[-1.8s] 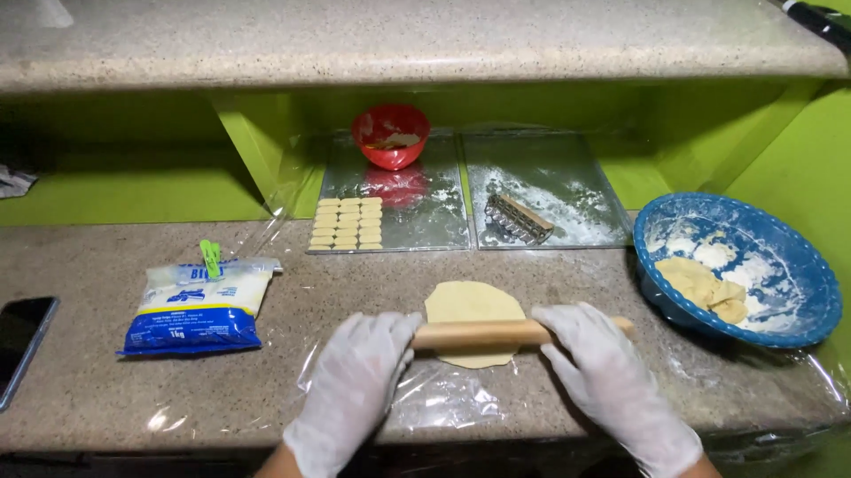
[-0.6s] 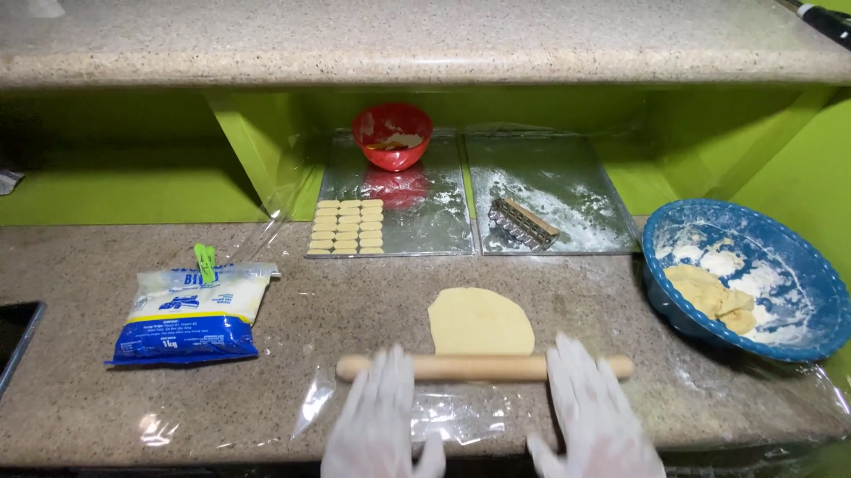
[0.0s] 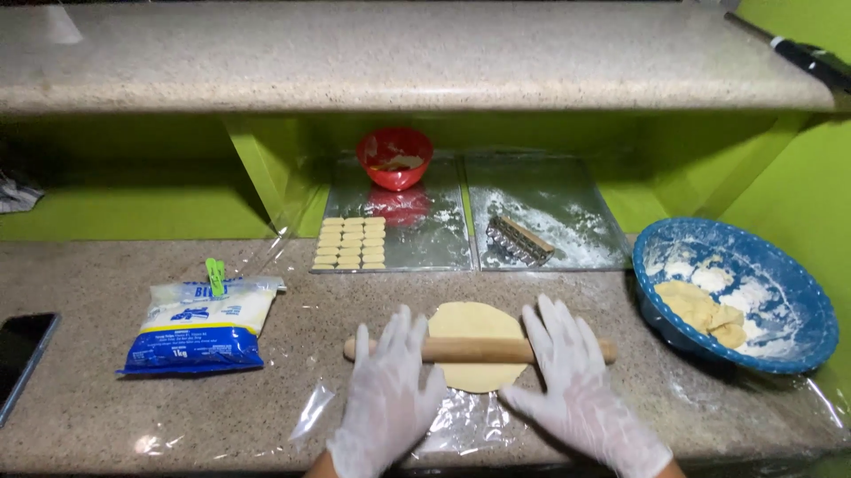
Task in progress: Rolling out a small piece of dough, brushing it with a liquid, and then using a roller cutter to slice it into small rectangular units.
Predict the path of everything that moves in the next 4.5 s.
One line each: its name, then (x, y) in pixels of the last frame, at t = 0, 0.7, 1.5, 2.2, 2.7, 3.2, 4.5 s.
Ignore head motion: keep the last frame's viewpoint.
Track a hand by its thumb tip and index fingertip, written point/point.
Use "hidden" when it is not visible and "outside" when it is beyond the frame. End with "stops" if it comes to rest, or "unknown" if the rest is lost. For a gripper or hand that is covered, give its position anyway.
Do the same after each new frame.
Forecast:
wooden rolling pin: (479, 349) (475, 335) (479, 354) (481, 346) (478, 339) (481, 352) (473, 321)
left hand: (440, 368)/(420, 315) (459, 361)/(422, 306) (460, 395)/(419, 329) (457, 389)/(421, 318) (455, 384)/(419, 315) (455, 424)/(424, 339) (463, 382)/(428, 312)
right hand: (503, 390)/(528, 308) (479, 363)/(509, 292) (492, 404)/(520, 320) (502, 393)/(513, 315) (495, 401)/(524, 315) (502, 455)/(534, 342) (480, 389)/(512, 304)

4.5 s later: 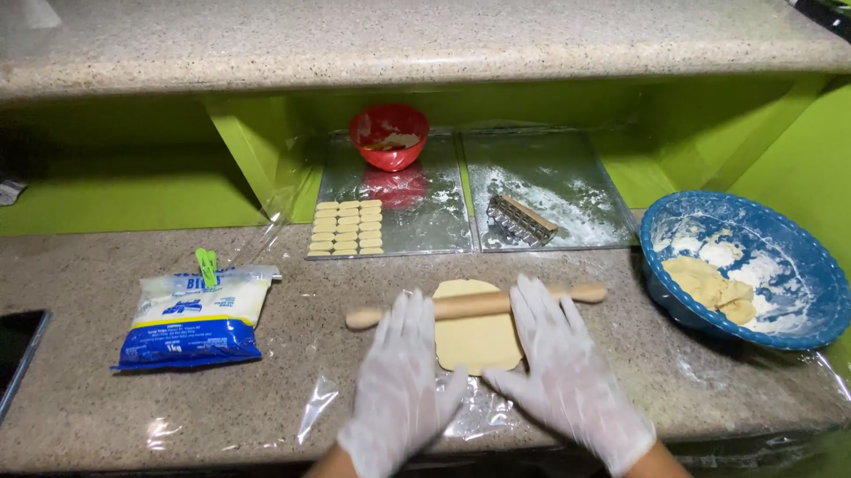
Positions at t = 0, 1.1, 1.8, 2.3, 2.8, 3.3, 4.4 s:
wooden rolling pin: (476, 305) (475, 285) (476, 295) (477, 300) (485, 332) (486, 352) (493, 395)
left hand: (467, 368)/(429, 298) (458, 321)/(420, 259) (452, 322)/(422, 268) (445, 323)/(420, 265) (452, 372)/(427, 304) (460, 417)/(429, 338) (448, 465)/(436, 401)
right hand: (484, 374)/(516, 287) (459, 320)/(504, 256) (469, 339)/(514, 259) (495, 316)/(529, 249) (508, 379)/(547, 292) (506, 427)/(545, 327) (539, 422)/(546, 362)

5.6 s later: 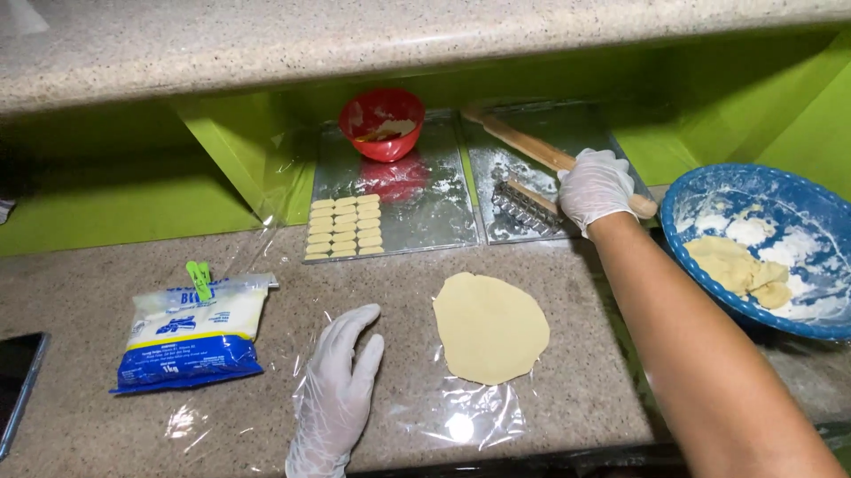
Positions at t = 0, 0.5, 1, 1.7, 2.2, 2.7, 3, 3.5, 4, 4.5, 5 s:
orange pastry brush: (371, 135) (371, 135) (370, 133) (369, 131) (407, 221) (450, 332) (422, 280) (399, 263) stops
left hand: (375, 340)/(375, 312) (404, 353)/(386, 324) (369, 158)/(358, 145) (361, 140)/(354, 143) (362, 251)/(364, 245) (403, 346)/(404, 338) (383, 280)/(396, 289) (365, 272)/(379, 275) stops
right hand: (561, 180)/(575, 175) (564, 182)/(572, 162) (564, 210)/(567, 193) (566, 207)/(569, 191) (567, 210)/(569, 195) (575, 216)/(566, 199) (571, 210)/(560, 200) (487, 462)/(457, 356) (472, 394)/(471, 305) (480, 433)/(480, 329) (481, 440)/(471, 332)

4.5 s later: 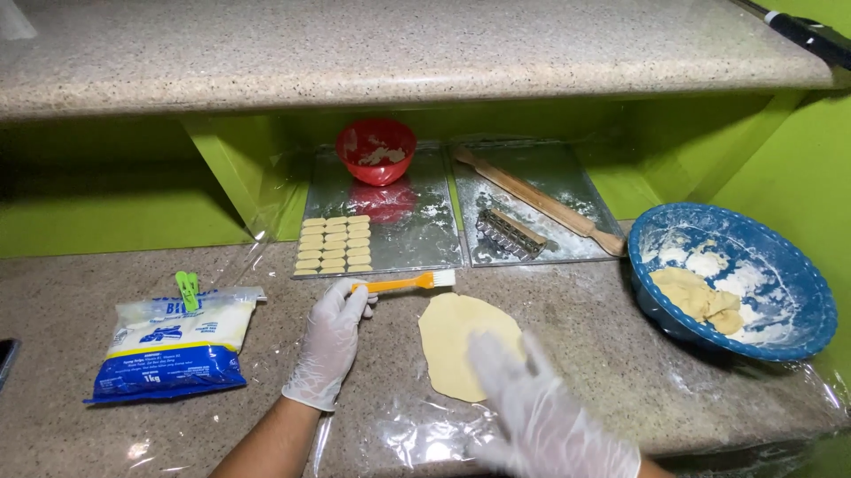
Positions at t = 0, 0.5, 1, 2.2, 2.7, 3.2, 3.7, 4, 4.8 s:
orange pastry brush: (400, 284) (399, 284) (398, 283) (376, 276) (380, 279) (382, 289) (393, 305) (398, 306) (405, 305)
left hand: (361, 290)/(375, 295) (362, 289)/(373, 295) (361, 289)/(373, 298) (340, 282)/(348, 295) (344, 282)/(351, 300) (343, 284)/(353, 298) (350, 291)/(358, 306) (355, 292)/(363, 305) (366, 293)/(371, 313)
right hand: (464, 450)/(470, 345) (466, 457)/(459, 350) (446, 433)/(461, 338) (413, 369)/(442, 296) (430, 364)/(447, 294) outside/(398, 377) (457, 477)/(471, 370) (461, 429)/(480, 335) (505, 351)/(540, 287)

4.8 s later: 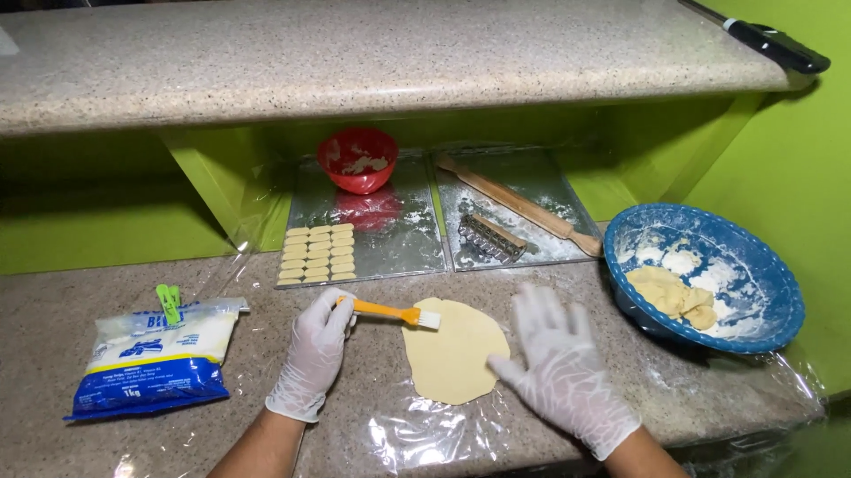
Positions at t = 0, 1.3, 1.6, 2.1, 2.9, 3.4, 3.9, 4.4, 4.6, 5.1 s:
orange pastry brush: (387, 312) (383, 313) (383, 311) (378, 310) (368, 305) (359, 299) (355, 297) (373, 312) (365, 307) (357, 300)
left hand: (349, 301)/(355, 321) (346, 302)/(351, 323) (346, 301)/(353, 317) (340, 301)/(347, 317) (324, 293)/(334, 308) (316, 291)/(326, 307) (307, 291)/(317, 311) (333, 296)/(337, 317) (323, 293)/(328, 313) (312, 292)/(321, 310)
right hand: (487, 354)/(519, 289) (485, 395)/(509, 331) (473, 352)/(505, 297) (418, 451)/(414, 359) (415, 406)/(443, 322) (396, 412)/(398, 342) (387, 387)/(405, 312) (434, 408)/(442, 323) (425, 408)/(429, 362) (434, 365)/(436, 357)

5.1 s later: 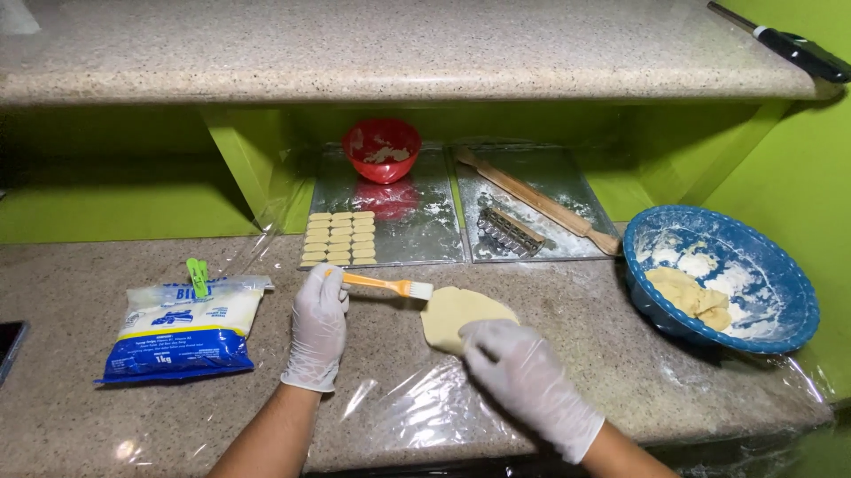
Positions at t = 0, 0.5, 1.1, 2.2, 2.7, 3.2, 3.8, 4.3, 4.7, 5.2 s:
flat round sheet of dough: (467, 321) (506, 282) (469, 320) (465, 348) stops
orange pastry brush: (379, 283) (375, 280) (372, 279) (346, 121) (363, 145) (391, 224) (452, 328) (368, 152) (375, 150) (367, 151)
left hand: (336, 272)/(344, 290) (333, 272)/(344, 277) (332, 273)/(342, 274) (330, 124)/(319, 144) (330, 146)/(334, 154) (340, 223)/(352, 246) (427, 320)/(428, 318) (339, 155)/(350, 155) (360, 145)/(357, 159) (332, 156)/(350, 171)
right hand: (455, 347)/(456, 340) (524, 260)/(513, 253) (485, 257)/(478, 260) (524, 327)/(520, 331) (522, 323)/(520, 332) (522, 328)/(520, 340) stops

